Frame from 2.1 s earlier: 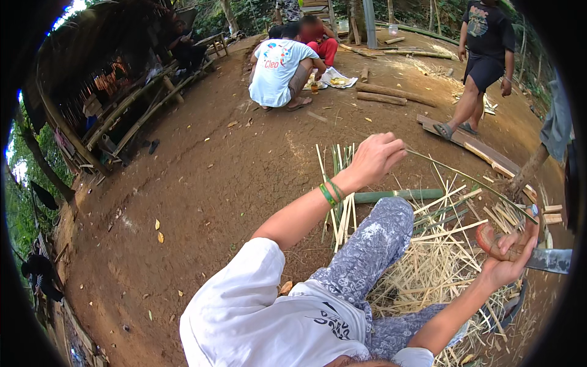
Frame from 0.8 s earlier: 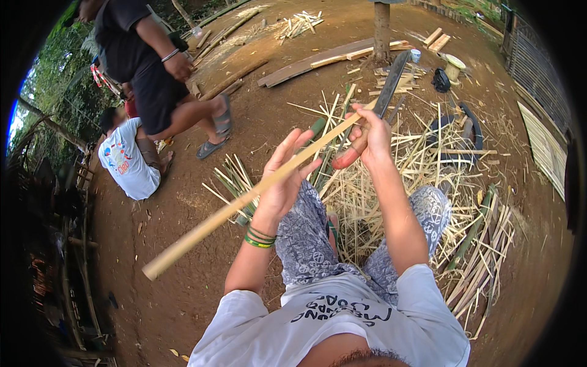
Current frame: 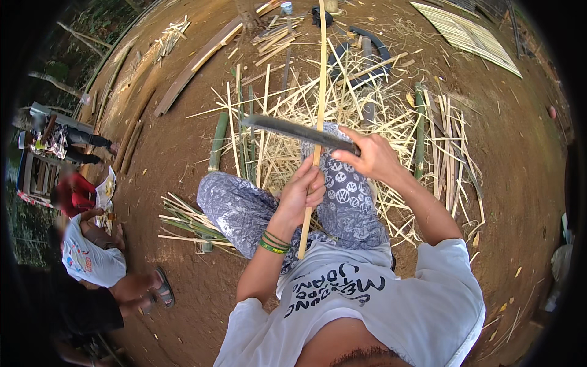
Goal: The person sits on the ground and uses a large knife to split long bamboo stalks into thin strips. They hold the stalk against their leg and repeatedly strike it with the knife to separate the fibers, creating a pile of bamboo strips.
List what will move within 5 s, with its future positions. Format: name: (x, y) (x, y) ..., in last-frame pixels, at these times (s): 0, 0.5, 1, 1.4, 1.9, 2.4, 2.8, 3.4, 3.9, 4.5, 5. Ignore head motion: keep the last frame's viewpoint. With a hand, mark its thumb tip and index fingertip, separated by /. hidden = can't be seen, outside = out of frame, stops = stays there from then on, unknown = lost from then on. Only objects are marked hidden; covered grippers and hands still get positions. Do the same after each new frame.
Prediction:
large knife with wooden handle: (307, 134) (311, 157) (313, 149) (311, 159) (315, 156) (314, 162) (330, 143) (332, 152) (327, 152) (323, 160) (324, 170)
long green-backed bamboo strip: (320, 128) (334, 131) (338, 132) (339, 130) (340, 132) (334, 147) (325, 173) (328, 182) (326, 183) (324, 191) (312, 209)
left hand: (315, 169)/(323, 153) (328, 166)/(335, 158) (328, 176)/(333, 161) (330, 172)/(337, 161) (327, 178)/(334, 165) (317, 201)/(322, 183) (293, 250)/(300, 233) (290, 260)/(299, 246) (334, 171)/(335, 174) (324, 192)/(325, 197) (303, 230)/(304, 234)
right hand: (336, 154)/(344, 126) (333, 171)/(347, 132) (336, 167)/(352, 133) (335, 168)/(354, 133) (338, 169)/(357, 137) (337, 175)/(358, 137) (353, 160)/(373, 134) (355, 167)/(369, 144) (347, 171)/(364, 139) (344, 177)/(363, 140) (345, 183)/(367, 145)

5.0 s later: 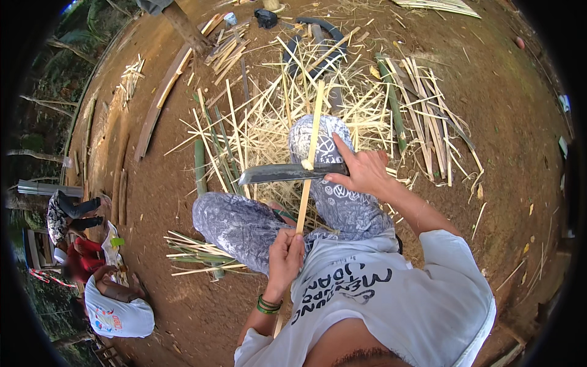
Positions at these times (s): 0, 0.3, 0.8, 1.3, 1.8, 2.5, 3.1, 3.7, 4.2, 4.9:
large knife with wooden handle: (302, 172) (308, 157) (345, 96) (294, 152) (299, 144) (341, 88) (288, 148) (303, 121) (289, 150) (311, 97)
long green-backed bamboo strip: (302, 213) (297, 229) (307, 217) (311, 195) (312, 207) (305, 229) (306, 201) (306, 206) (307, 198) (294, 230)
left hand: (298, 236)/(300, 239) (292, 260)/(293, 263) (304, 240)/(305, 244) (307, 207)/(311, 208) (318, 194)/(318, 203) (304, 235)/(305, 243) (309, 197)/(313, 205) (306, 212)/(311, 220) (310, 203)/(314, 211) (296, 239)/(301, 245)
right hand: (326, 178)/(338, 133) (336, 166)/(347, 126) (376, 122)/(380, 108) (319, 165)/(330, 128) (322, 160)/(333, 125) (354, 114)/(364, 102) (313, 159)/(322, 122) (332, 134)/(342, 111) (312, 160)/(322, 123) (341, 116)/(349, 105)

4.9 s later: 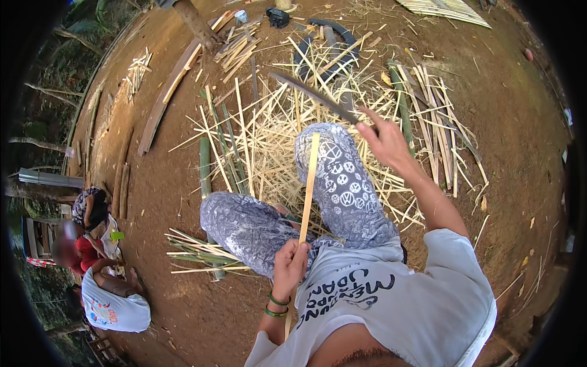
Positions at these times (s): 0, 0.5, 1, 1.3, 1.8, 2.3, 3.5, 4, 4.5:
large knife with wooden handle: (327, 103) (317, 84) (295, 152) (296, 153) (299, 151) (304, 171) (331, 74) (389, 36) (365, 43)
long green-backed bamboo strip: (302, 237) (301, 221) (309, 190) (314, 185) (313, 203) (308, 228) (295, 204) (282, 186) (236, 143)
left hand: (303, 246)/(309, 252) (303, 225)/(310, 231) (312, 182)/(320, 188) (319, 176)/(324, 187) (317, 202)/(321, 210) (309, 234)/(312, 241) (292, 233)/(287, 225) (232, 255)/(232, 257) (196, 218)/(199, 227)
right hand: (357, 124)/(364, 113) (317, 139)/(321, 135) (321, 166)/(330, 127) (319, 166)/(331, 129) (323, 163)/(331, 128) (329, 177)/(335, 138) (329, 125)/(327, 123) (369, 73)/(363, 67) (351, 82)/(349, 87)

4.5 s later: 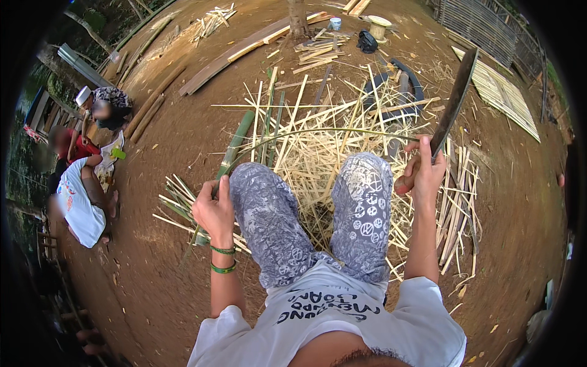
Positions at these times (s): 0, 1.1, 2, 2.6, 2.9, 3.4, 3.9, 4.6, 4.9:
large knife with wooden handle: (449, 112) (358, 165) (375, 135) (438, 114) (369, 159) (347, 184) (344, 186) (341, 185) (346, 177)
long green-backed bamboo strip: (307, 131) (354, 183) (344, 197) (318, 233) (351, 199) (346, 203) (355, 193) (346, 199) (347, 196)
left hand: (225, 177)/(221, 187) (342, 198)/(351, 186) (313, 231)/(324, 213) (283, 265)/(297, 252) (321, 233)/(334, 229) (334, 216)/(348, 218) (342, 213)/(350, 217) (332, 221)/(341, 220) (331, 218)/(339, 217)
right hand: (424, 136)/(418, 138) (376, 197)/(383, 174) (390, 170)/(395, 152) (438, 146)/(432, 141) (387, 184)/(388, 171) (364, 204)/(379, 176) (360, 208)/(376, 172) (359, 206)/(376, 170) (364, 198)/(381, 168)

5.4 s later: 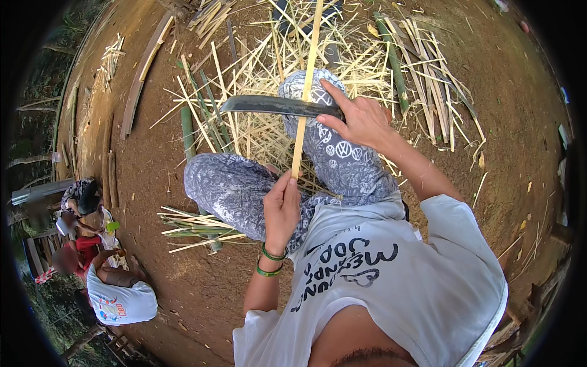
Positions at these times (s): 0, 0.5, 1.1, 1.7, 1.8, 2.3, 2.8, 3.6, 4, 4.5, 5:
large knife with wooden handle: (292, 107) (304, 75) (348, 10) outside outside outside outside (274, 106) (292, 101) (280, 134) (244, 181)
long green-backed bamboo strip: (301, 133) (306, 166) (300, 164) (290, 145) (306, 147) (249, 160) (216, 146) (205, 151) (227, 118) (257, 143) (241, 140)
left hand: (294, 180)/(300, 173) (293, 225)/(299, 217) (291, 234)/(295, 226) (286, 210)/(287, 211) (288, 215)/(288, 213) (244, 234)/(246, 242) (237, 238)/(246, 243) (197, 150)/(206, 136) (239, 133)/(249, 122) (265, 151)/(275, 144) (269, 181)/(267, 159)
right hand: (320, 120)/(327, 82) (337, 99)/(339, 80) (330, 43)/(327, 49) (340, 37)/(335, 33) (353, 26)/(347, 18) (376, 9)/outside (304, 21)/(282, 9) (301, 172)/(293, 163) (301, 170)/(302, 166) (311, 166)/(304, 166) (294, 187)/(280, 149)

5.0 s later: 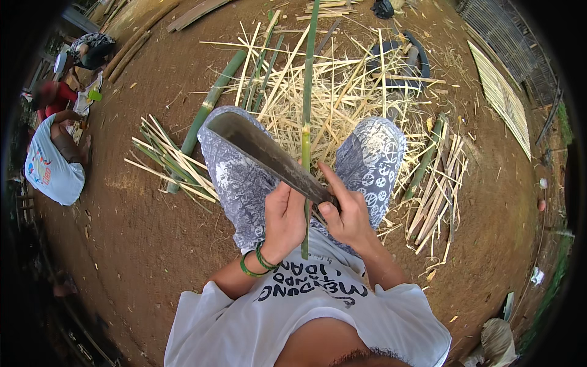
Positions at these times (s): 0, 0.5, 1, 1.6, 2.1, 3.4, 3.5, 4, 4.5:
large knife with wooden handle: (277, 162) (375, 72) (337, 103) (496, 64) (530, 54) hidden hidden outside outside
long green-backed bamboo strip: (306, 128) (376, 140) (391, 106) (413, 116) (393, 132) (397, 114) (398, 95) (372, 54) (352, 102)
left hand: (302, 181)/(311, 162) (321, 225)/(338, 202) (321, 215)/(339, 193) (301, 242)/(319, 226) (271, 254)/(282, 240) (373, 125)/(374, 84) (402, 96)/(405, 66) (387, 44)/(391, 13) (350, 106)/(364, 69)
right hand: (319, 202)/(326, 162) (397, 146)/(393, 104) (398, 174)/(390, 105) (487, 129)/(455, 69) (526, 91)/(494, 45) (476, 16)/(464, 25) (483, 4)/(468, 11) (433, 32)/(424, 5) (446, 27)/(430, 17)

